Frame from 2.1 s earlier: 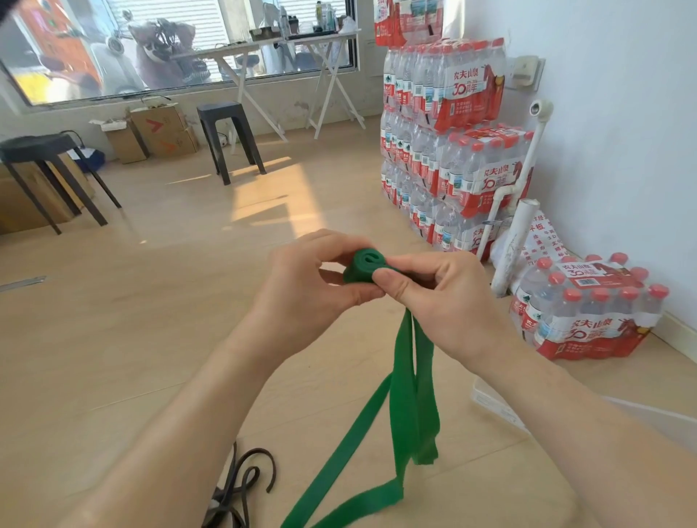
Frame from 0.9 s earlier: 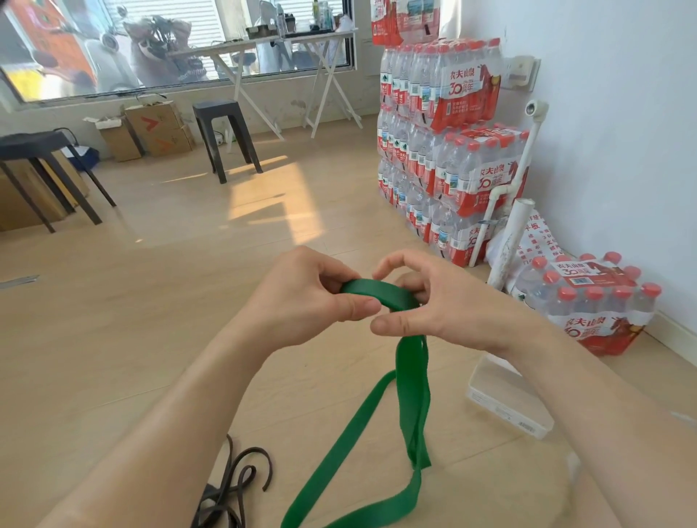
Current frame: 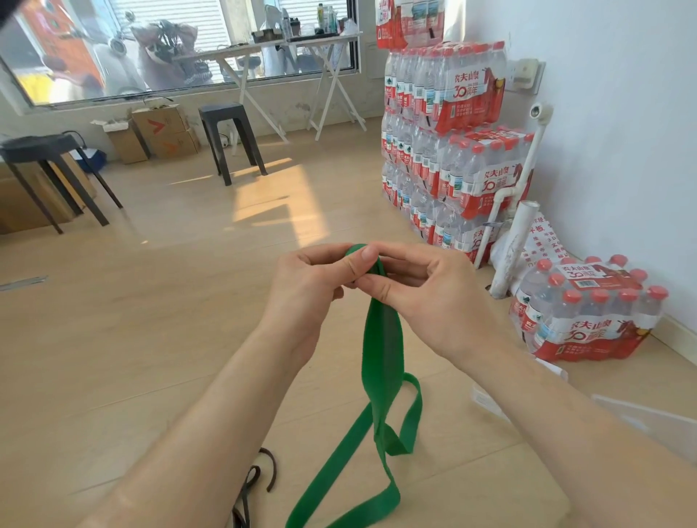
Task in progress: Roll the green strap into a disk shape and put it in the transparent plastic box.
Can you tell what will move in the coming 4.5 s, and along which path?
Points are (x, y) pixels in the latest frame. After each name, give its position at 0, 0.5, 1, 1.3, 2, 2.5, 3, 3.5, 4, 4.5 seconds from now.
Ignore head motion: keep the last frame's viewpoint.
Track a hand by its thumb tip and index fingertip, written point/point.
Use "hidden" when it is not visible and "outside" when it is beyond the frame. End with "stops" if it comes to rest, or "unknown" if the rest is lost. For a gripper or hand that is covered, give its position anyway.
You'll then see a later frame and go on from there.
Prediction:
green strap: (380, 310) (382, 264) (367, 278) (357, 268) (357, 277) (366, 282) (368, 288) (343, 278) (339, 302) (368, 282)
left hand: (388, 253)/(377, 250) (371, 282)/(398, 237) (362, 298)/(376, 260) (364, 290)/(360, 249) (368, 295)/(368, 261) (388, 324)/(398, 257) (380, 329)/(375, 271) (346, 308)/(354, 261) (345, 316)/(357, 296) (369, 290)/(380, 251)
right hand: (358, 279)/(356, 246) (393, 271)/(372, 260) (378, 295)/(362, 278) (372, 292)/(363, 269) (354, 316)/(358, 291) (371, 289)/(362, 283) (377, 290)/(363, 272) (355, 318)/(361, 258) (348, 323)/(327, 280) (382, 274)/(368, 265)

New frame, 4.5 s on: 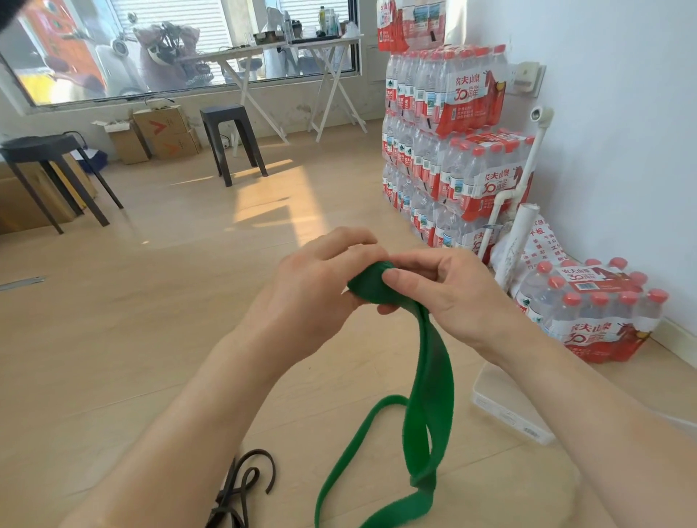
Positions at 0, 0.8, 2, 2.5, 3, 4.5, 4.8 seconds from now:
green strap: (371, 283) (360, 294) (382, 268) (376, 259) (365, 275) (350, 286) (375, 262)
left hand: (372, 291)/(383, 252) (369, 324)/(372, 296) (373, 296)/(389, 229) (381, 277)/(389, 226) (390, 295)/(373, 264) (349, 303)/(368, 269) (373, 297)/(374, 227)
right hand: (385, 275)/(371, 265) (357, 302)/(365, 317) (392, 269)/(369, 272) (399, 244)/(353, 282) (379, 246)/(354, 306) (350, 313)/(338, 241) (370, 284)/(370, 235)

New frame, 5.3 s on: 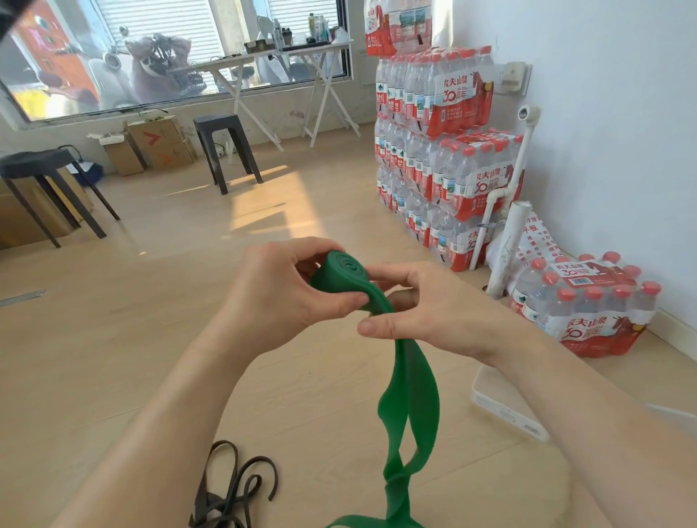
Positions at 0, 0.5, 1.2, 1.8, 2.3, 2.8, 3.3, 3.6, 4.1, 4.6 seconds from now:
green strap: (343, 274) (348, 267) (354, 278) (357, 277) (354, 267) (368, 251) (381, 60) outside (274, 158) (340, 287)
left hand: (366, 303)/(355, 263) (362, 275)/(354, 243) (365, 309)/(364, 260) (364, 263)/(362, 256) (361, 251)/(357, 247) (373, 291)/(387, 215) (429, 121)/(410, 3) outside (287, 173)/(266, 140) (362, 309)/(352, 288)
right hand: (354, 325)/(339, 279) (365, 289)/(352, 278) (375, 294)/(351, 290) (380, 263)/(381, 261) (360, 268)/(361, 250) (389, 253)/(375, 240) (368, 211)/(371, 167) (354, 273)/(362, 246) (350, 299)/(370, 257) (348, 302)/(329, 275)

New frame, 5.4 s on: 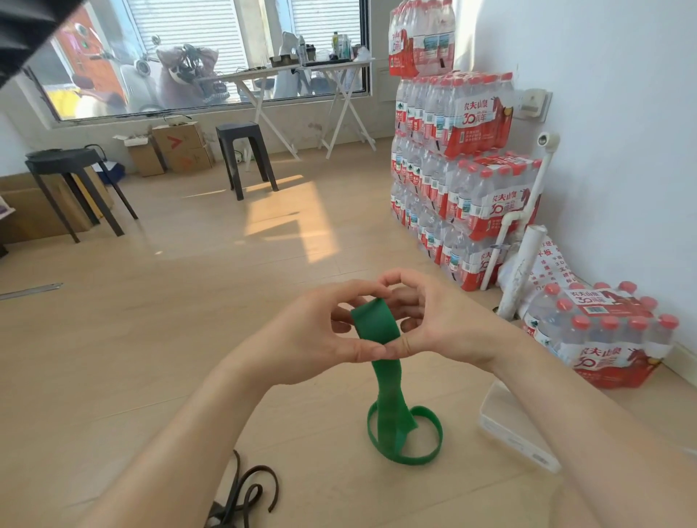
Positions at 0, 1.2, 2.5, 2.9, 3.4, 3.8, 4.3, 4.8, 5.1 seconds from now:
green strap: (376, 323) (390, 340) (377, 339) (385, 343) (359, 310) (349, 324) (379, 317) (370, 338) (365, 340)
left hand: (388, 355)/(395, 291) (379, 365)/(399, 317) (367, 354)/(398, 318) (371, 372)/(397, 320) (351, 331)/(360, 291) (343, 340)/(353, 318) (378, 357)/(402, 292) (382, 363)/(397, 321) (383, 327)/(382, 318)
right hand: (380, 357)/(371, 299) (407, 368)/(370, 324) (380, 349)/(373, 317) (408, 368)/(367, 313) (373, 350)/(366, 278) (372, 340)/(348, 287) (392, 336)/(375, 299) (387, 336)/(381, 328) (386, 298)/(381, 315)

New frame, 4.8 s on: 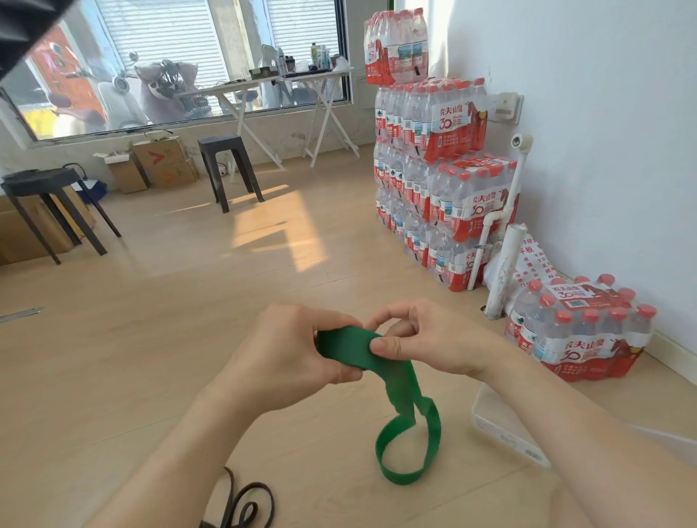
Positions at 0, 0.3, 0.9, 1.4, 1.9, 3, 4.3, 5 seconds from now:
green strap: (351, 347) (345, 350) (337, 329) (346, 321) (370, 352) (358, 326) (364, 322) (365, 328)
left hand: (363, 372)/(375, 329) (360, 336)/(360, 326) (346, 307)/(350, 306) (352, 294)/(346, 288) (384, 399)/(386, 318) (370, 379)/(363, 292) (373, 361)/(355, 295) (352, 344)/(351, 314)
right hand: (367, 344)/(362, 336) (363, 306)/(360, 323) (357, 331)/(346, 316) (357, 326)/(351, 306) (379, 356)/(360, 331) (365, 370)/(358, 304) (347, 332)/(355, 310) (377, 333)/(370, 312)

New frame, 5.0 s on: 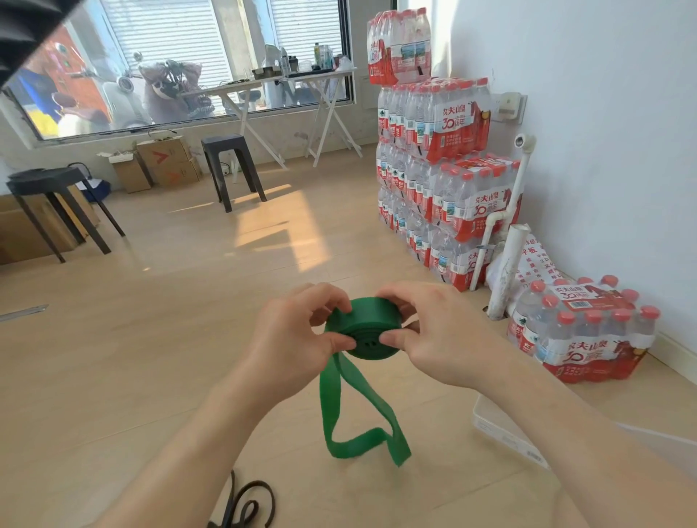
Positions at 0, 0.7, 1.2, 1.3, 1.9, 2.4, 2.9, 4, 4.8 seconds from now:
green strap: (365, 328) (375, 326) (365, 342) (365, 344) (367, 313) (359, 359) (369, 335) (364, 348) (369, 336)
left hand: (352, 344)/(351, 313) (349, 353)/(341, 322) (346, 349)/(342, 327) (347, 353)/(342, 328) (349, 326)/(327, 310) (346, 355)/(350, 338) (350, 354)/(338, 328) (345, 351)/(342, 328) (360, 350)/(340, 324)
right hand: (377, 332)/(370, 312) (385, 328)/(382, 303) (363, 354)/(351, 321) (364, 356)/(361, 331) (382, 321)/(379, 298) (358, 365)/(351, 331) (375, 339)/(373, 310) (367, 338)/(351, 296) (382, 335)/(377, 307)

